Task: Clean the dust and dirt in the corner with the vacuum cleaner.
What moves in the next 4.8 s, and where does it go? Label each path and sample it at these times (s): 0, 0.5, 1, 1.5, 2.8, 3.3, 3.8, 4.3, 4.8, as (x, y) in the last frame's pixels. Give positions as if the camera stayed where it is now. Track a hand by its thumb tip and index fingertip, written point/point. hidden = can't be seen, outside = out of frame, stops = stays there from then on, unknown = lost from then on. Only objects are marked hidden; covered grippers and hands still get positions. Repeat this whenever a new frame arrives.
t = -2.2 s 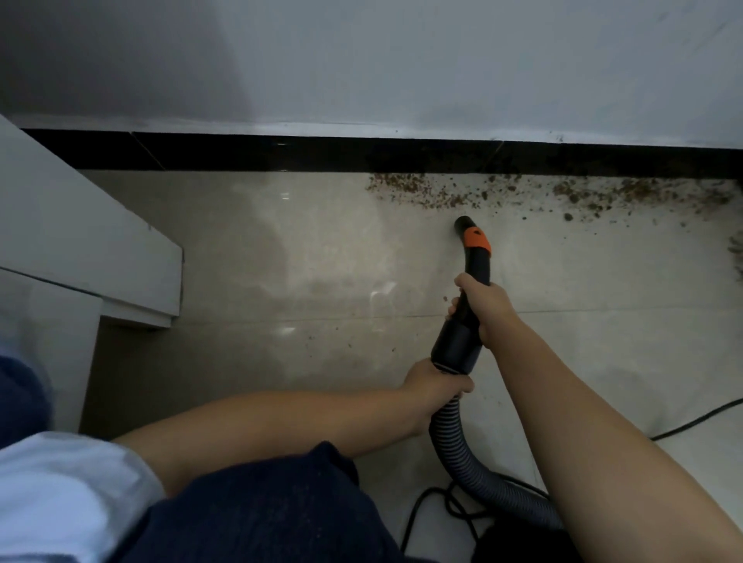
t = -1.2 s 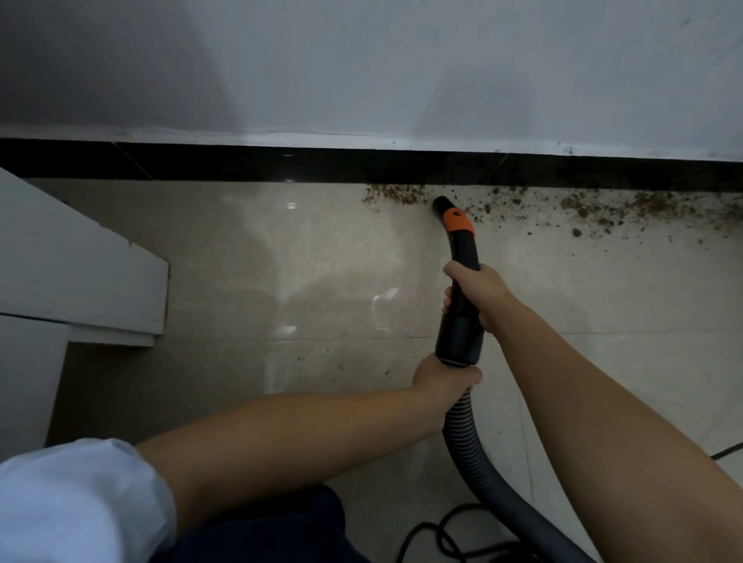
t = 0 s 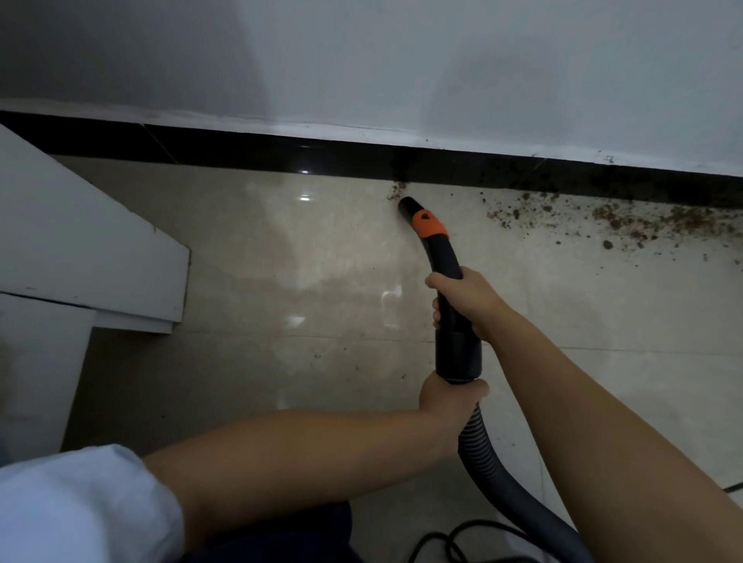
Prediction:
black vacuum hose with orange-trimmed nozzle: (457, 352) (430, 324) (439, 352) (518, 358) (591, 369) (607, 337) (621, 328) (612, 348) (563, 339)
left hand: (481, 391)/(473, 385) (449, 364)/(441, 359) (459, 392)/(452, 386) (531, 410)/(517, 399) (606, 417)/(608, 409) (631, 384)/(626, 375) (650, 369)/(649, 366) (641, 393)/(635, 387) (585, 384)/(582, 378)
right hand: (425, 284)/(432, 284) (407, 259)/(415, 258) (417, 283)/(424, 281) (512, 296)/(518, 300) (576, 303)/(580, 305) (592, 275)/(593, 279) (584, 265)/(594, 273) (574, 284)/(583, 289) (537, 276)/(544, 276)

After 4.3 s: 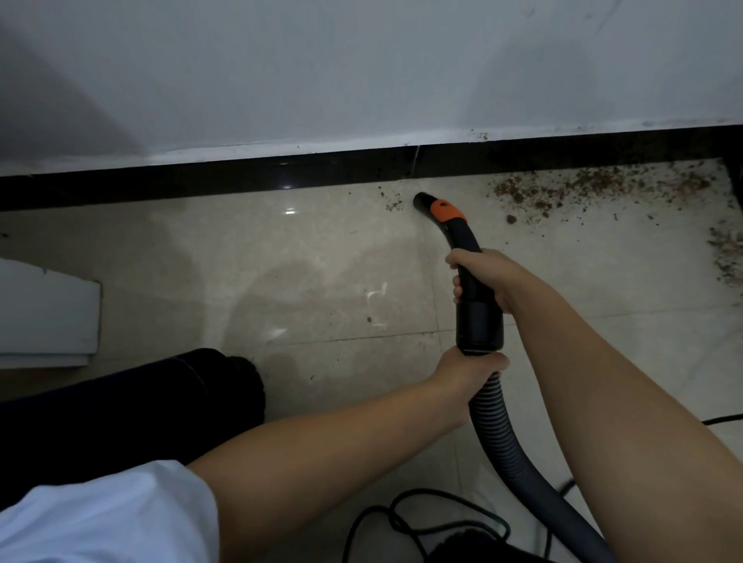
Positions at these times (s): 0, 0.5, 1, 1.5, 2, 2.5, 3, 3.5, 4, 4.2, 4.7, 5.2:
black vacuum hose with orange-trimmed nozzle: (479, 324) (436, 321) (434, 306) (410, 321) (494, 371) (538, 392) (508, 349) (497, 314) (505, 294) (515, 287) (505, 302) (534, 364)
left hand: (508, 365)/(501, 360) (461, 362)/(453, 357) (454, 341)/(443, 335) (436, 357)/(429, 355) (511, 416)/(508, 414) (551, 439)/(547, 433) (520, 396)/(516, 388) (510, 357)/(505, 349) (517, 334)/(510, 327) (526, 324)/(518, 320) (522, 342)/(515, 338) (541, 411)/(538, 405)
right hand: (442, 266)/(451, 269) (408, 263)/(414, 262) (420, 245)/(428, 248) (373, 265)/(380, 265) (470, 302)/(477, 304) (523, 321)/(533, 323) (501, 284)/(510, 286) (494, 252)/(500, 253) (509, 236)/(516, 240) (518, 230)/(524, 235) (491, 238)/(498, 240) (535, 296)/(542, 299)

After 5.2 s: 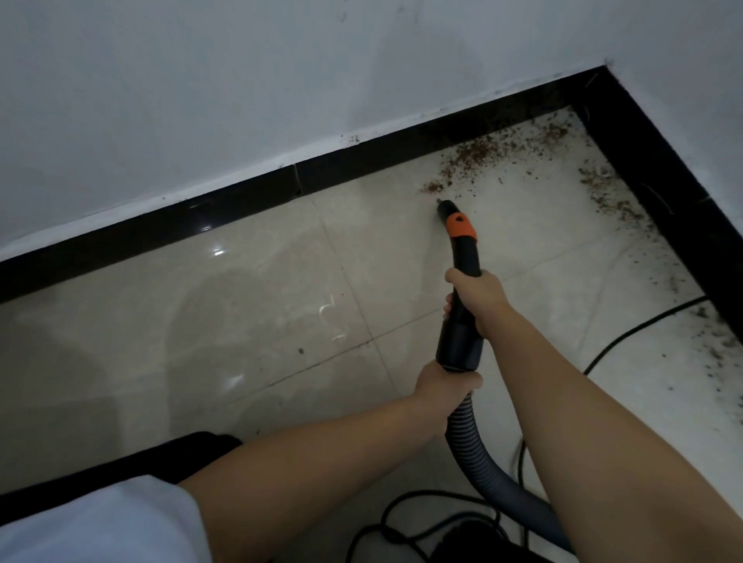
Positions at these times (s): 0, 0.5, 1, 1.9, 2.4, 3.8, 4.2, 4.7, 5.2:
black vacuum hose with orange-trimmed nozzle: (460, 344) (438, 321) (471, 331) (449, 300) (449, 293) (458, 262) (470, 245) (458, 266) (526, 287)
left hand: (478, 387)/(472, 383) (457, 362)/(451, 359) (484, 371)/(477, 364) (464, 337)/(457, 333) (468, 329)/(459, 324) (470, 296)/(463, 291) (482, 278)/(475, 273) (476, 301)/(465, 298) (537, 337)/(530, 332)
right hand: (443, 279)/(451, 279) (418, 259)/(428, 260) (470, 267)/(478, 270) (446, 238)/(453, 239) (438, 230)/(445, 232) (456, 204)/(463, 207) (464, 191)/(470, 197) (441, 207)/(447, 210) (516, 236)/(518, 241)

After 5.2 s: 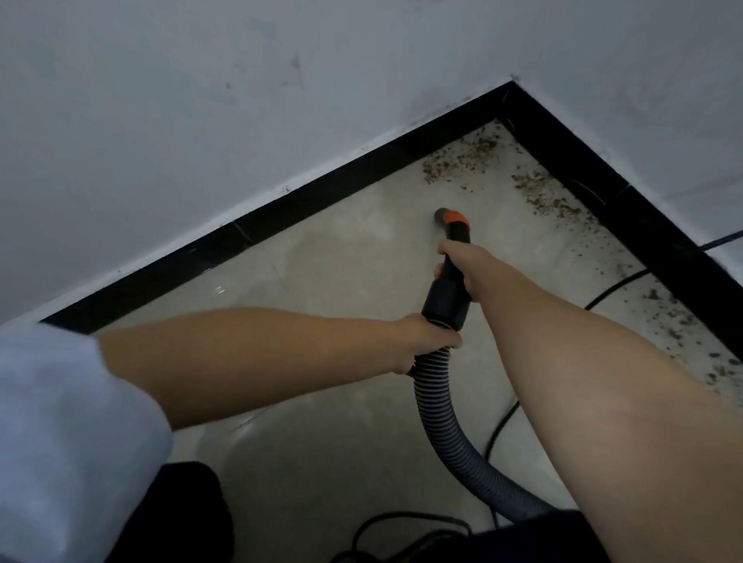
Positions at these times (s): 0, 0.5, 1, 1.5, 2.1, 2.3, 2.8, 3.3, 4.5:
black vacuum hose with orange-trimmed nozzle: (447, 302) (475, 273) (471, 297) (473, 285) (460, 262) (463, 265) (449, 271) (445, 257) (447, 214)
left hand: (457, 348)/(450, 344) (481, 315)/(473, 311) (477, 338)/(475, 331) (484, 325)/(481, 317) (472, 296)/(468, 287) (477, 299)/(472, 292) (463, 305)/(458, 298) (459, 289)/(455, 284) (455, 243)/(453, 237)
right hand: (434, 255)/(441, 259) (473, 217)/(478, 224) (465, 244)/(470, 251) (461, 232)/(469, 236) (445, 210)/(453, 211) (446, 214)/(453, 214) (433, 219)/(439, 219) (428, 205)/(435, 205) (442, 168)/(451, 173)

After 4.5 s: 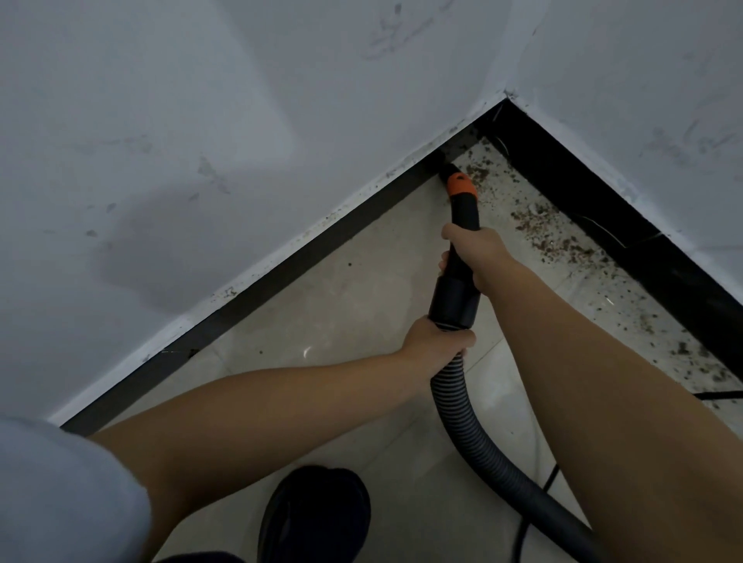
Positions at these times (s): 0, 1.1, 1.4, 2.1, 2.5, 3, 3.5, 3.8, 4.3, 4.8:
black vacuum hose with orange-trimmed nozzle: (454, 302) (449, 414) (434, 413) (493, 536) (401, 508) (435, 465) (527, 419) (546, 399) (546, 367) (561, 348)
left hand: (469, 343)/(467, 342) (486, 460)/(472, 450) (466, 459)/(459, 461) outside outside/(444, 524) (466, 519)/(457, 509) (540, 468)/(530, 449) (558, 443)/(551, 427) (558, 414)/(557, 410) (573, 389)/(571, 380)
right hand: (439, 237)/(450, 238) (394, 355)/(403, 353) (387, 349)/(395, 345) (410, 470)/(427, 478) (325, 457)/(339, 464) (397, 388)/(407, 387) (530, 344)/(537, 349) (546, 327)/(552, 331) (541, 296)/(548, 302) (554, 280)/(560, 285)

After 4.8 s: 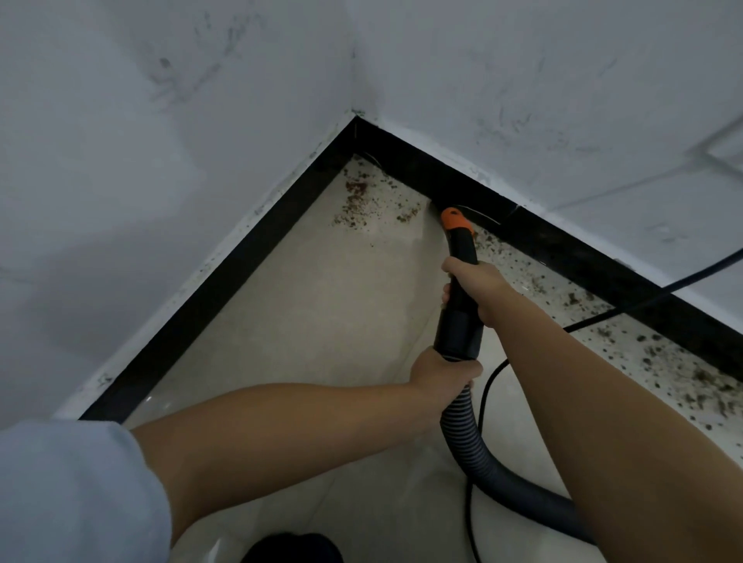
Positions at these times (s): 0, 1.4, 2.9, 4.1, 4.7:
black vacuum hose with orange-trimmed nozzle: (459, 333) (403, 267) (416, 322) (414, 395) (395, 347)
left hand: (477, 369)/(472, 362) (428, 295)/(420, 295) (441, 358)/(432, 352) (439, 434)/(432, 429) (420, 384)/(414, 382)
right hand: (437, 272)/(445, 274) (369, 214)/(379, 215) (381, 264)/(392, 264) (383, 325)/(390, 327) (363, 286)/(373, 285)

